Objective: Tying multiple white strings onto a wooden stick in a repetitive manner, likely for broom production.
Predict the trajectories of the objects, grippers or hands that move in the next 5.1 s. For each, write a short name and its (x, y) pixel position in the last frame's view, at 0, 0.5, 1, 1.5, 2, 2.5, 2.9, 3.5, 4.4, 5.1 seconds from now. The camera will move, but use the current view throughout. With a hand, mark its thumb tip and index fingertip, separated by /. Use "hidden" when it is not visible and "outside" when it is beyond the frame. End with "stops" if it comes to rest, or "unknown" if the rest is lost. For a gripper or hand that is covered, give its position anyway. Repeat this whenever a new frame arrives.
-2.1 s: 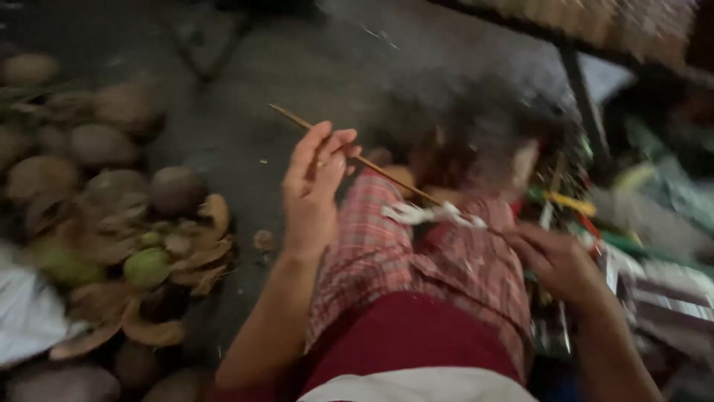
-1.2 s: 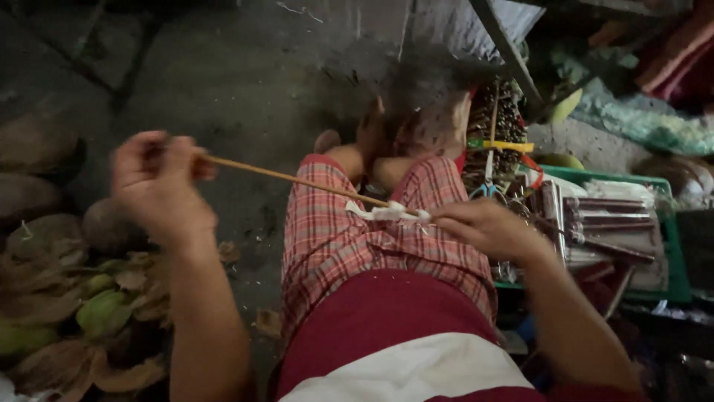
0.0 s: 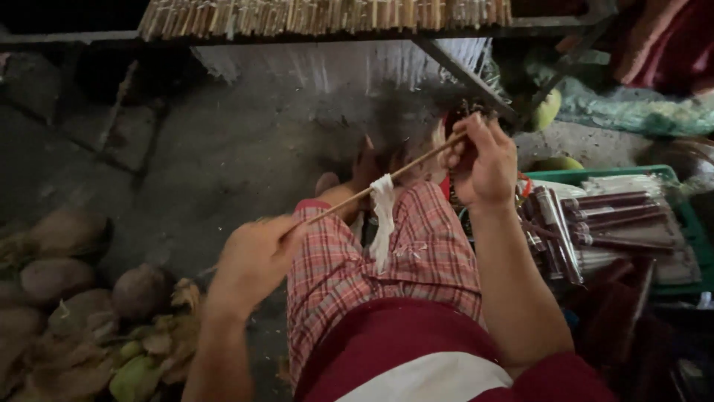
wooden stick with white strings: (359, 195) (333, 216) (322, 214) (323, 212) (330, 213) (323, 219) (327, 214) (331, 209) (334, 217) (331, 216)
left hand: (307, 232)/(302, 236) (352, 212)/(344, 213) (352, 206)/(330, 215) (351, 202)/(343, 206) (350, 201)/(338, 221) (361, 204)/(333, 221) (346, 204)/(341, 217) (364, 197)/(341, 219) (357, 203)/(344, 228) (365, 204)/(339, 226)
right hand: (474, 116)/(455, 126) (369, 215)/(364, 209) (371, 203)/(372, 208) (403, 169)/(398, 179) (366, 210)/(369, 208) (374, 200)/(374, 202) (366, 212)/(382, 229) (391, 193)/(387, 205) (358, 217)/(363, 212) (372, 210)/(376, 211)

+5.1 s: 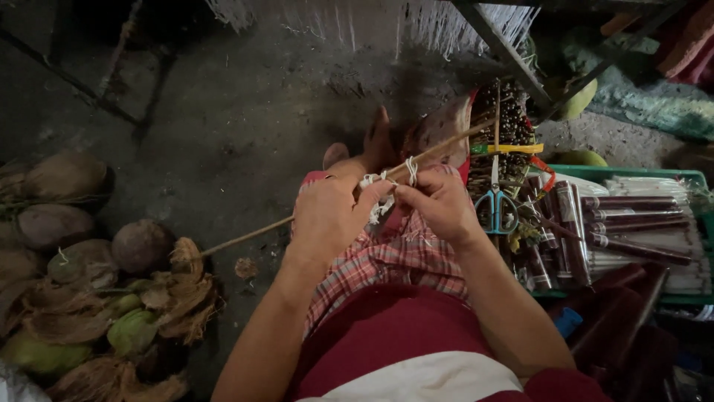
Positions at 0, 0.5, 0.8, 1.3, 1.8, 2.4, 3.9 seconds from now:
left hand: (389, 184)/(357, 205) (384, 188)/(358, 205) (382, 182)/(359, 201) (372, 177)/(351, 197) (369, 187)/(357, 197) (388, 182)/(363, 189) (380, 183)/(355, 197)
right hand: (393, 191)/(397, 192) (431, 162)/(428, 167) (375, 197)/(379, 191) (399, 179)/(395, 181) (394, 172)/(396, 192) (382, 200)/(386, 192) (416, 171)/(412, 173)

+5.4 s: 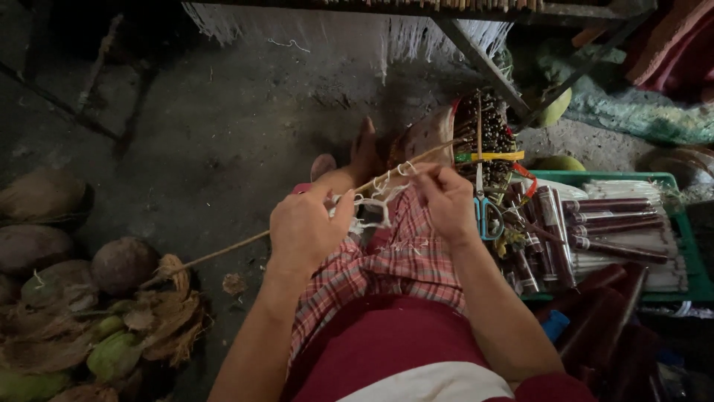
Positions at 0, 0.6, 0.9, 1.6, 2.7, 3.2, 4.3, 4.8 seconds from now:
wooden stick with white strings: (315, 212) (328, 208) (319, 208) (276, 177) (329, 188) (384, 169) (388, 173) (391, 174)
left hand: (355, 198)/(334, 199) (362, 202)/(347, 208) (350, 199)/(336, 198) (310, 164)/(304, 168) (358, 180)/(351, 180) (354, 191)/(327, 210) (350, 195)/(329, 217) (360, 200)/(334, 211)
right hand: (415, 171)/(415, 193) (442, 193)/(435, 200) (437, 183)/(427, 191) (392, 197)/(391, 202) (374, 173)/(369, 185) (393, 166)/(395, 151) (368, 197)/(366, 196) (375, 189)/(371, 193)

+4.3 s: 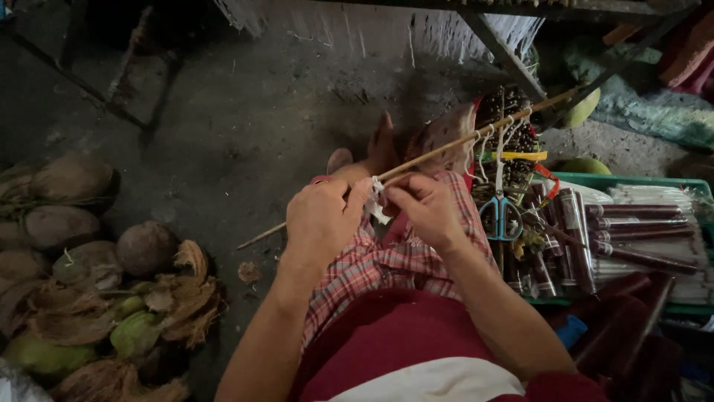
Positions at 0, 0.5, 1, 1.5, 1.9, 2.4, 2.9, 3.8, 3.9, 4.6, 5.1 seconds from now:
wooden stick with white strings: (407, 166) (410, 167) (413, 170) (412, 169) (411, 170) (411, 170) (412, 169) (406, 170) (407, 167) (402, 172) (394, 174)
right hand: (386, 190)/(384, 188) (393, 182)/(389, 185) (379, 198)/(384, 200) (397, 182)/(398, 174) (402, 182)/(402, 183) (387, 195)/(390, 185) (402, 177)/(404, 179) (391, 198)/(393, 196) (394, 195)/(396, 195) (405, 184)/(404, 189) (404, 175)/(400, 186)

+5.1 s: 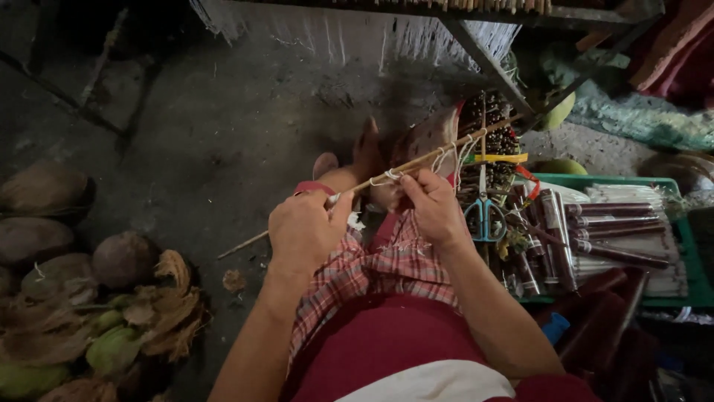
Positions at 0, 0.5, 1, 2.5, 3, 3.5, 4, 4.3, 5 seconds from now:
wooden stick with white strings: (379, 179) (380, 179) (378, 177) (380, 181) (354, 144) (342, 138) (338, 135) (342, 141) (352, 148)
left hand: (351, 202)/(326, 212) (351, 200)/(329, 212) (349, 200)/(325, 214) (351, 197)/(325, 208) (325, 174)/(290, 192) (320, 160)/(289, 187) (316, 153)/(289, 182) (323, 157)/(294, 185) (333, 166)/(302, 192)
right hand: (389, 179)/(385, 190) (384, 186)/(381, 197) (393, 182)/(387, 189) (450, 178)/(442, 182) (407, 204)/(407, 210) (402, 200)/(408, 210) (402, 188)/(401, 200) (393, 190)/(397, 199) (392, 203)/(400, 200)

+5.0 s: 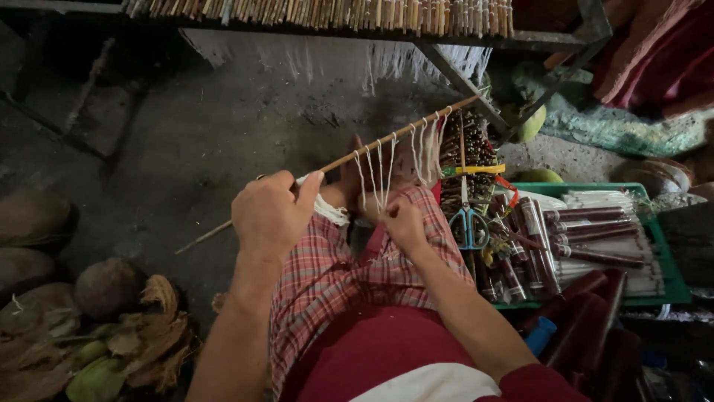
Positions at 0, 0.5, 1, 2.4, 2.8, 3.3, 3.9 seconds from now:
wooden stick with white strings: (339, 162) (344, 173) (357, 175) (341, 163) (340, 149) (347, 157) (353, 174)
left hand: (322, 177)/(294, 204) (325, 188)/(303, 207) (332, 196)/(312, 212) (318, 180)/(299, 204) (320, 174)/(292, 200) (313, 179)/(305, 186) (322, 200)/(311, 201)
right hand: (380, 214)/(387, 210) (381, 198)/(378, 180) (371, 200)/(378, 159) (363, 228)/(374, 196) (359, 232)/(367, 216) (348, 231)/(348, 207) (401, 168)/(417, 130)

